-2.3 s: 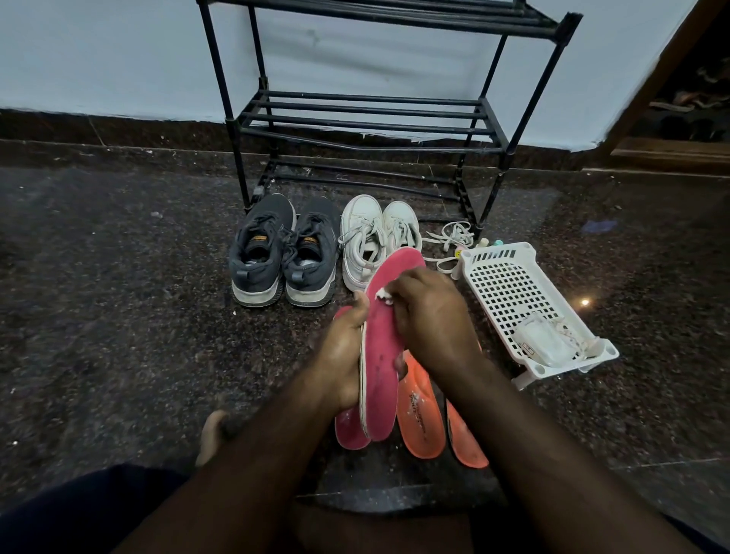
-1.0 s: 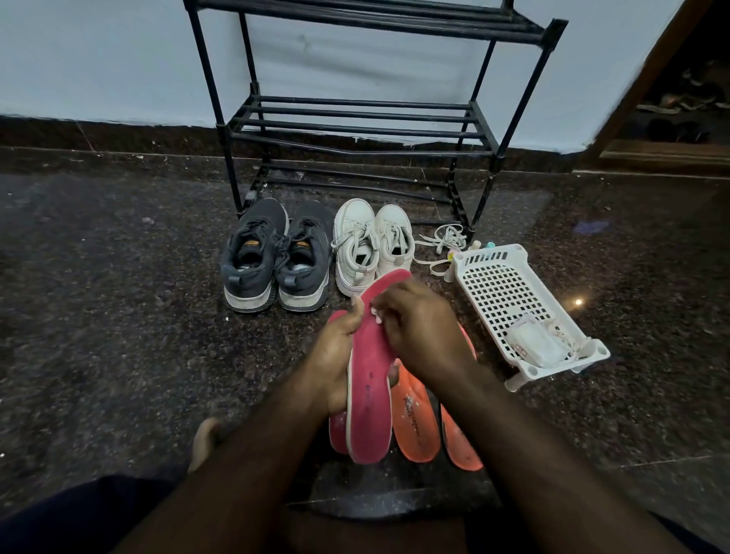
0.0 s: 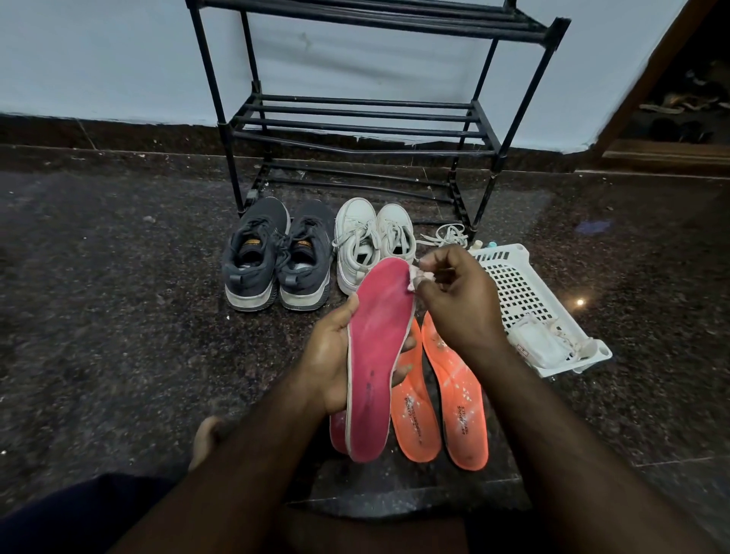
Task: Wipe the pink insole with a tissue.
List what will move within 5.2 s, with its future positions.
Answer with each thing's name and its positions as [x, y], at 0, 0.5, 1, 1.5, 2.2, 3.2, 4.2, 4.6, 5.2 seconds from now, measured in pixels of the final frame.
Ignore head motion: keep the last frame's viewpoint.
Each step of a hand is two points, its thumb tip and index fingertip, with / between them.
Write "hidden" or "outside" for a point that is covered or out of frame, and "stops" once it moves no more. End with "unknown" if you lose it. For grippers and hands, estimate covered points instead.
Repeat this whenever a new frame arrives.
crumpled white tissue: [420, 278] [397, 293] [387, 304] [359, 329] [352, 333] [360, 326] [397, 289] [375, 304] [381, 300]
left hand: [358, 293]/[408, 317] [362, 299]/[407, 316] [364, 296]/[404, 314] [356, 297]/[396, 314] [352, 299]/[394, 319] [344, 289]/[395, 310] [346, 279]/[406, 305] [352, 291]/[407, 314] [356, 293]/[404, 316]
right hand: [423, 281]/[421, 267] [410, 296]/[397, 288] [395, 312]/[383, 308] [364, 326]/[358, 324] [359, 331]/[348, 325] [365, 322]/[356, 315] [397, 288]/[393, 283] [382, 312]/[374, 307] [393, 319]/[386, 314]

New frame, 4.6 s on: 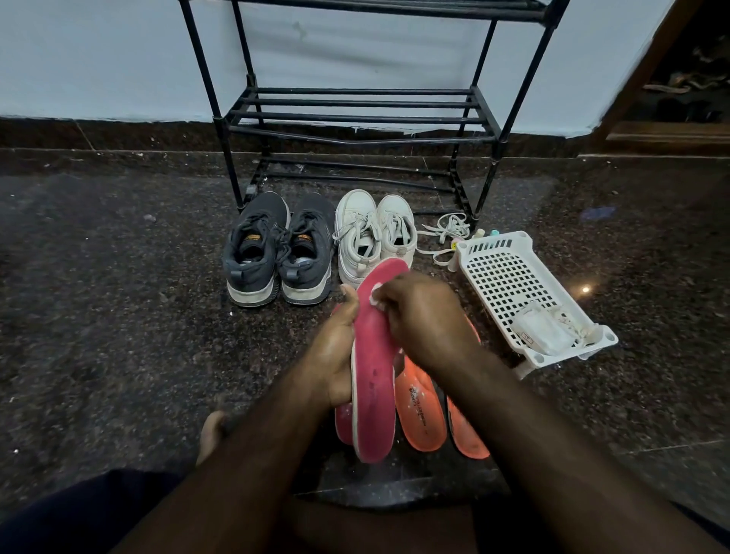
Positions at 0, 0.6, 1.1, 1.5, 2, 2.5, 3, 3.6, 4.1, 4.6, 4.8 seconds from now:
pink insole: [374, 358] [373, 358] [376, 365] [377, 366] [376, 363] [374, 360] [371, 358] [371, 350] [379, 349] [368, 337] [363, 333]
crumpled white tissue: [376, 295] [383, 291] [383, 289] [393, 279] [409, 279] [385, 291] [366, 319] [409, 288] [389, 307] [373, 333] [368, 320]
left hand: [353, 282]/[410, 304] [357, 284]/[406, 305] [375, 287]/[413, 307] [381, 292]/[422, 310] [373, 291]/[418, 314] [358, 283]/[411, 304] [358, 286]/[407, 306] [344, 280]/[395, 297] [361, 296]/[393, 308] [347, 285]/[384, 299] [343, 283]/[376, 295]
right hand: [383, 303]/[375, 298] [395, 309]/[388, 304] [391, 288]/[380, 278] [403, 275]/[395, 268] [417, 270]/[407, 265] [399, 300]/[387, 291] [374, 321]/[361, 315] [401, 284]/[404, 271] [398, 315]/[388, 311] [378, 334]/[365, 331] [372, 325]/[360, 321]

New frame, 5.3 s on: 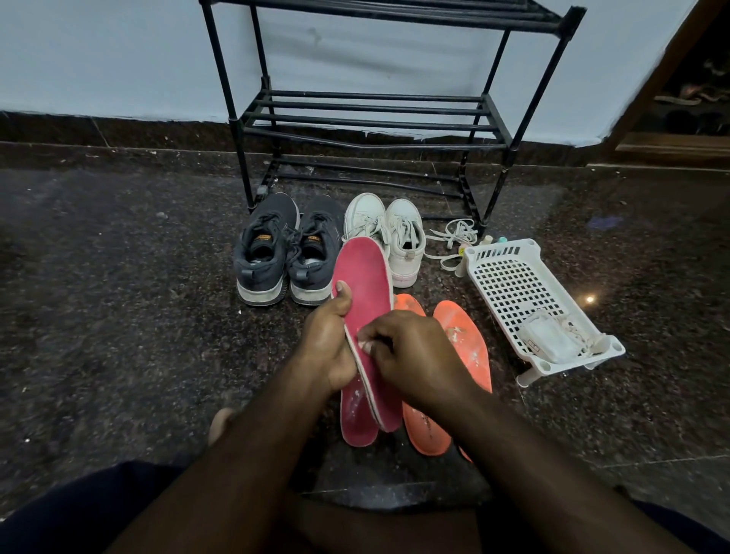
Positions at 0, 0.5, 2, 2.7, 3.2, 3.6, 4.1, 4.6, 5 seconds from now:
pink insole: [367, 328] [368, 315] [362, 287] [362, 289] [360, 287] [354, 285] [362, 292] [361, 291] [378, 299]
crumpled white tissue: [366, 345] [386, 315] [379, 329] [371, 331] [371, 340] [388, 321] [359, 352] [366, 360] [391, 307]
left hand: [344, 279]/[379, 298] [355, 275]/[392, 291] [343, 280]/[385, 295] [340, 282]/[370, 296] [338, 282]/[380, 295] [332, 280]/[376, 287] [340, 286]/[381, 302] [341, 284]/[372, 293] [362, 288]/[386, 293]
right hand: [368, 344]/[356, 339] [392, 315]/[385, 305] [376, 330]/[367, 315] [380, 329]/[367, 325] [376, 338]/[365, 338] [393, 320]/[379, 300] [366, 354]/[357, 357] [375, 361]/[362, 362] [401, 314]/[390, 315]

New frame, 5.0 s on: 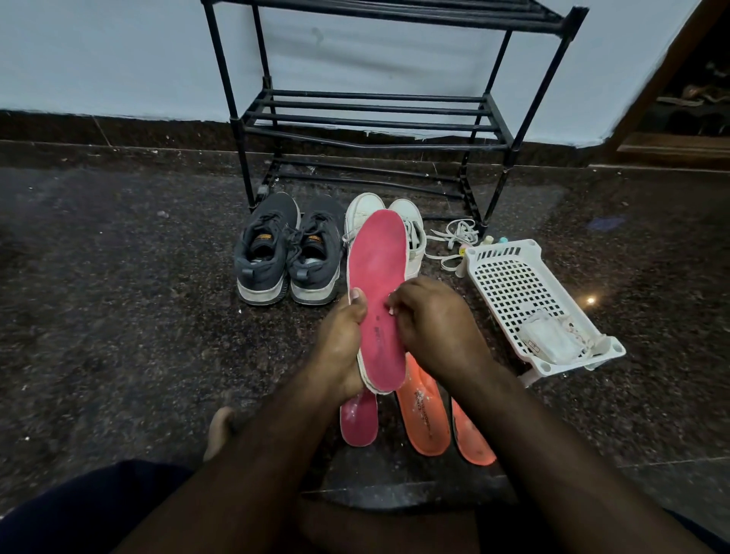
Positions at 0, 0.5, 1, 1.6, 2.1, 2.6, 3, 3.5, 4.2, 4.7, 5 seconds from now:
pink insole: [379, 299] [385, 303] [390, 320] [389, 344] [392, 348] [396, 354] [391, 348] [392, 343] [391, 337] [390, 343] [393, 346]
crumpled white tissue: [391, 307] [382, 320] [406, 290] [387, 301] [394, 297] [415, 276] [391, 300] [402, 295] [440, 266] [396, 299] [402, 281]
left hand: [362, 288]/[387, 293] [370, 294]/[388, 297] [392, 310]/[404, 288] [377, 286]/[427, 306] [380, 288]/[423, 312] [389, 295]/[424, 331] [383, 291]/[423, 314] [377, 285]/[423, 305] [367, 280]/[425, 314] [376, 283]/[419, 308] [379, 288]/[425, 311]
right hand: [402, 314]/[390, 315] [394, 321]/[387, 318] [408, 290]/[400, 279] [396, 305]/[391, 302] [403, 297]/[399, 291] [421, 278]/[415, 268] [399, 303]/[393, 296] [410, 298]/[406, 290] [443, 263]/[446, 248] [403, 307]/[395, 307] [412, 281]/[404, 272]

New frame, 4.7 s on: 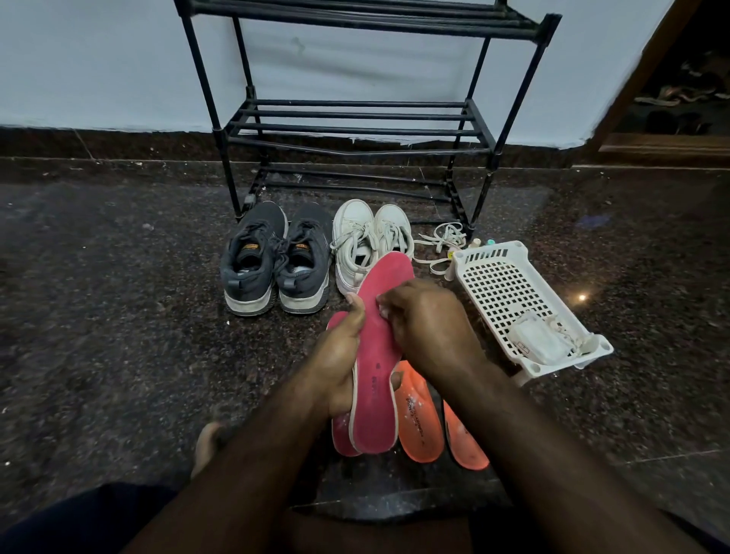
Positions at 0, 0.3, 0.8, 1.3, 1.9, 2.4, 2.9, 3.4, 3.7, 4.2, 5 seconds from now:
pink insole: [378, 351] [381, 353] [377, 356] [385, 358] [382, 353] [370, 345] [375, 354] [372, 351] [368, 345] [342, 312] [352, 289]
crumpled white tissue: [382, 306] [388, 288] [373, 308] [417, 273] [415, 271] [364, 306] [360, 316] [366, 307] [359, 339] [349, 384] [361, 346]
left hand: [361, 291]/[405, 314] [365, 295]/[412, 317] [360, 291]/[414, 319] [387, 300]/[406, 317] [377, 296]/[413, 327] [355, 289]/[401, 307] [343, 279]/[401, 305] [325, 279]/[404, 306] [357, 274]/[399, 312] [298, 271]/[360, 285] [331, 291]/[368, 297]
right hand: [389, 313]/[381, 313] [397, 287]/[389, 279] [380, 307]/[371, 304] [426, 269]/[413, 258] [417, 271]/[412, 263] [365, 306]/[361, 300] [360, 314]/[352, 305] [370, 306]/[363, 299] [357, 331]/[354, 326] [352, 379]/[345, 374] [365, 347]/[353, 344]

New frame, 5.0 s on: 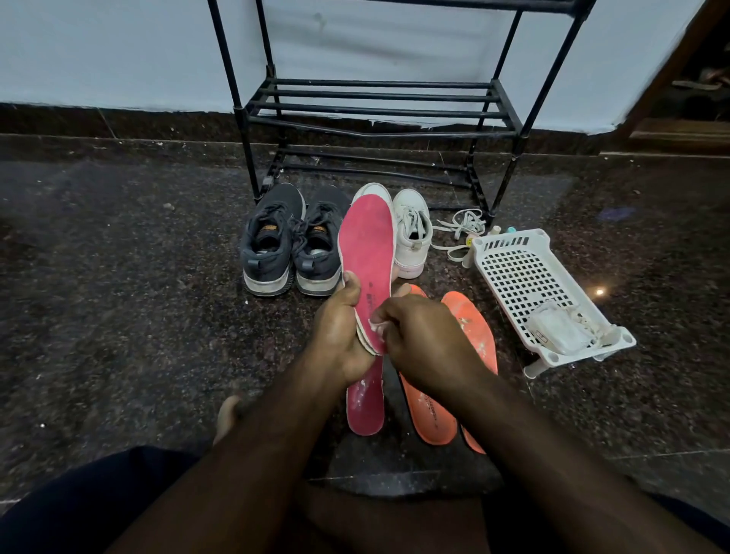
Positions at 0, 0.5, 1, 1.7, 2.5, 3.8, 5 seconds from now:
pink insole: [371, 272] [364, 271] [384, 287] [379, 286] [358, 279] [372, 295] [401, 321]
crumpled white tissue: [380, 328] [377, 335] [383, 309] [381, 310] [363, 344] [395, 295] [403, 292]
left hand: [351, 273]/[387, 281] [349, 272]/[366, 265] [378, 289]/[398, 290] [368, 284]/[386, 280] [342, 275]/[358, 268] [387, 300]/[388, 283] [418, 329]/[426, 296]
right hand: [383, 329]/[372, 326] [381, 330]/[372, 326] [391, 314]/[384, 307] [388, 321]/[380, 319] [376, 349]/[360, 345] [407, 295]/[396, 289] [410, 287]/[402, 285]

